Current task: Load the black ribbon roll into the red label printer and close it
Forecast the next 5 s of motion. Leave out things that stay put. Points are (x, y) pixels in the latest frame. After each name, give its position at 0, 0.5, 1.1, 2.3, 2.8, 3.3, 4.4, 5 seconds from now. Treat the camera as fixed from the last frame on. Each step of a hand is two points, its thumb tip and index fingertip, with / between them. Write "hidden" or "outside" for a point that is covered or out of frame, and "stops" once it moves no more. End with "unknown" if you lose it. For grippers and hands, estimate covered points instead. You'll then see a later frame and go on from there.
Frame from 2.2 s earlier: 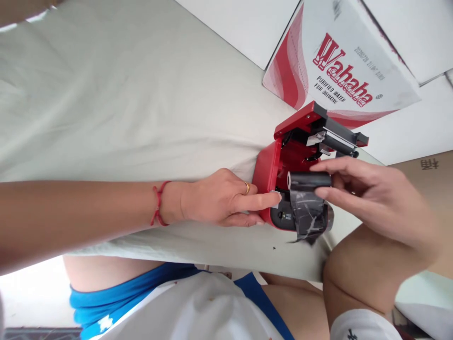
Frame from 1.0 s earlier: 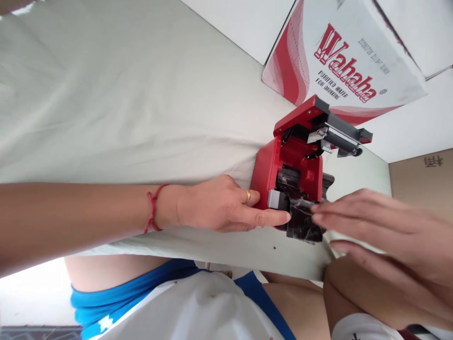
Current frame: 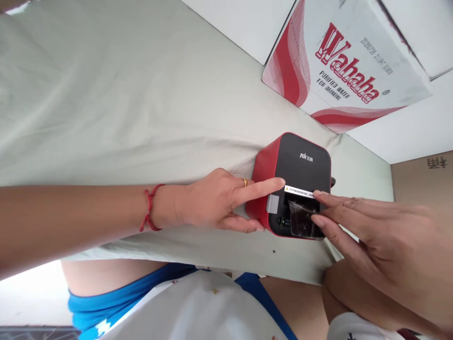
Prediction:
red label printer with hinged lid: (294, 184) (296, 185) (295, 184) (293, 176) (296, 177) (294, 178) (293, 174) (291, 168)
black ribbon roll: (302, 219) (302, 219) (302, 219) hidden (332, 187) (333, 170) hidden hidden
black ribbon roll: (333, 182) (333, 182) (333, 182) (333, 182) (333, 182) (333, 182) (325, 199) (301, 182)
left hand: (262, 224)/(286, 181) (258, 229)/(278, 204) (256, 224)/(280, 206) (259, 228)/(277, 204) (256, 226)/(280, 205) stops
right hand: (326, 221)/(316, 212) (337, 249)/(308, 225) (331, 274)/(295, 248) unknown

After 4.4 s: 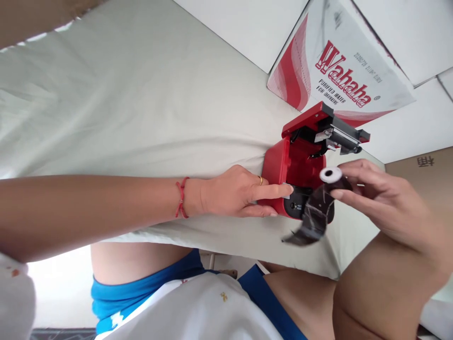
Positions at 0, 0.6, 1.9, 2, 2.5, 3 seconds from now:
black ribbon roll: (328, 187) (307, 175) (304, 187) stops
left hand: (274, 212)/(293, 190) (272, 213)/(290, 192) (271, 212)/(291, 192) (272, 212)/(292, 190) (275, 211)/(293, 172) (274, 212)/(291, 181)
right hand: (330, 191)/(324, 177) (308, 172)/(303, 164) (376, 150)/(395, 104) (342, 157)/(359, 114) (331, 198)/(317, 195) (328, 200)/(312, 192)

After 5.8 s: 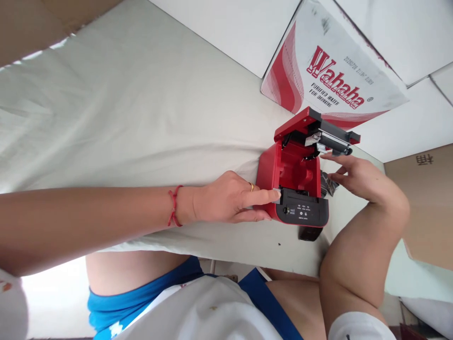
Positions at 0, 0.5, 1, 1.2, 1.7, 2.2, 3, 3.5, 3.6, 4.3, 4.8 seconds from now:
black ribbon roll: (328, 183) (334, 174) (380, 259) (316, 187) (297, 188) (294, 192) (302, 208) stops
left hand: (265, 216)/(282, 197) (265, 218)/(281, 197) (266, 218)/(287, 197) (267, 218)/(285, 198) (265, 215)/(281, 197) (266, 217)/(284, 196) (264, 228)/(283, 219) (263, 220)/(284, 218) (262, 219)/(284, 218) (266, 216)/(283, 196) (271, 216)/(280, 197)
right hand: (330, 173)/(321, 159) (331, 176)/(327, 170) (392, 250)/(359, 222) (325, 190)/(310, 169) (296, 177)/(283, 173) (324, 220)/(299, 212) (330, 163)/(333, 131) (318, 193)/(321, 210) (316, 193)/(326, 216) (323, 213)/(310, 189) (313, 210)/(307, 217)

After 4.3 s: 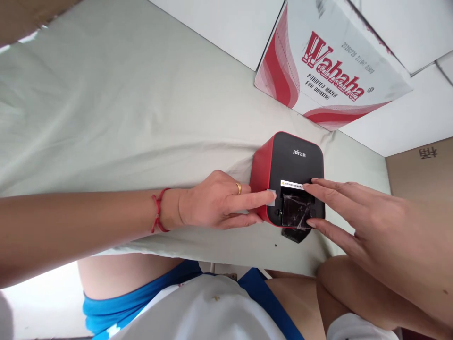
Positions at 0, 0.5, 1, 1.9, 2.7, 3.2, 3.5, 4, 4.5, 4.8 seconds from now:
red label printer with hinged lid: (289, 178) (289, 176) (283, 166) (289, 171) stops
black ribbon roll: (295, 210) (292, 210) (293, 187) (323, 177) stops
black ribbon roll: (296, 235) (296, 235) (296, 235) (296, 235) (290, 235) (308, 230) (308, 233) (312, 228) (310, 221) (314, 246)
right hand: (319, 214)/(304, 188) (308, 211)/(302, 218) (290, 172)/(283, 168) (327, 174)/(321, 172) (291, 215)/(288, 205) (315, 201)/(316, 191) (324, 198)/(321, 193) (325, 194)/(327, 188) (309, 198)/(309, 190) (322, 239)/(318, 229)

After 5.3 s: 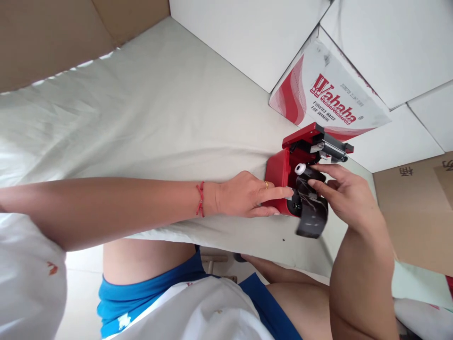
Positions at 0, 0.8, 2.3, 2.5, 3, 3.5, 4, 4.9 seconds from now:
red label printer with hinged lid: (299, 170) (298, 172) (299, 181) (298, 184) (295, 185) (297, 188) (294, 190) (304, 182)
black ribbon roll: (309, 184) (302, 184) (312, 217) (312, 217) (312, 217) (312, 217) (303, 222) (296, 202)
left hand: (277, 213)/(291, 191) (277, 212)/(289, 193) (282, 214)/(294, 166) (281, 209)/(293, 181) (283, 204)/(286, 184) (281, 212)/(288, 185) (281, 224)/(279, 205) (281, 204)/(270, 206)
right hand: (309, 179)/(308, 168) (296, 180)/(291, 169) (347, 187)/(324, 178) (323, 208)/(312, 190) (317, 211)/(309, 193) (288, 290)/(278, 282) (305, 239)/(302, 226) (294, 239)/(301, 227)

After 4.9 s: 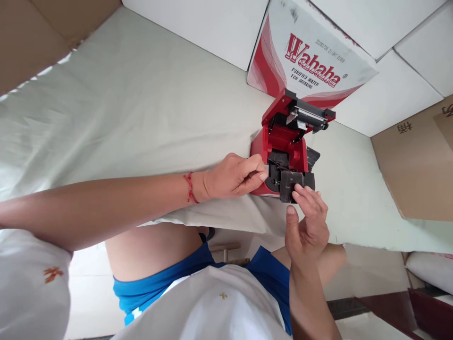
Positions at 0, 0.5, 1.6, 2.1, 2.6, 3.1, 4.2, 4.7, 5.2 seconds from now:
red label printer with hinged lid: (287, 149) (284, 148) (279, 149) (279, 146) (282, 146) (282, 145) (279, 146) (278, 157) (281, 157)
black ribbon roll: (312, 157) (312, 157) (312, 157) (312, 157) (317, 161) (388, 219) (286, 177) stops
black ribbon roll: (285, 173) (287, 173) (322, 186) (298, 199) stops
left hand: (267, 176)/(258, 181) (265, 178)/(262, 179) (267, 166)/(266, 163) (267, 166)/(256, 171) (270, 168)/(256, 170) (270, 168)/(256, 170) (264, 186)/(280, 188) (264, 190)/(278, 194) (267, 192)/(281, 191)
right hand: (289, 209)/(291, 194) (300, 153)/(294, 158) (337, 192)/(338, 186) (320, 160)/(319, 163) (306, 161)/(308, 159) (381, 229)/(369, 208) (312, 117)/(304, 122) (317, 151)/(302, 135) (296, 171)/(286, 163)

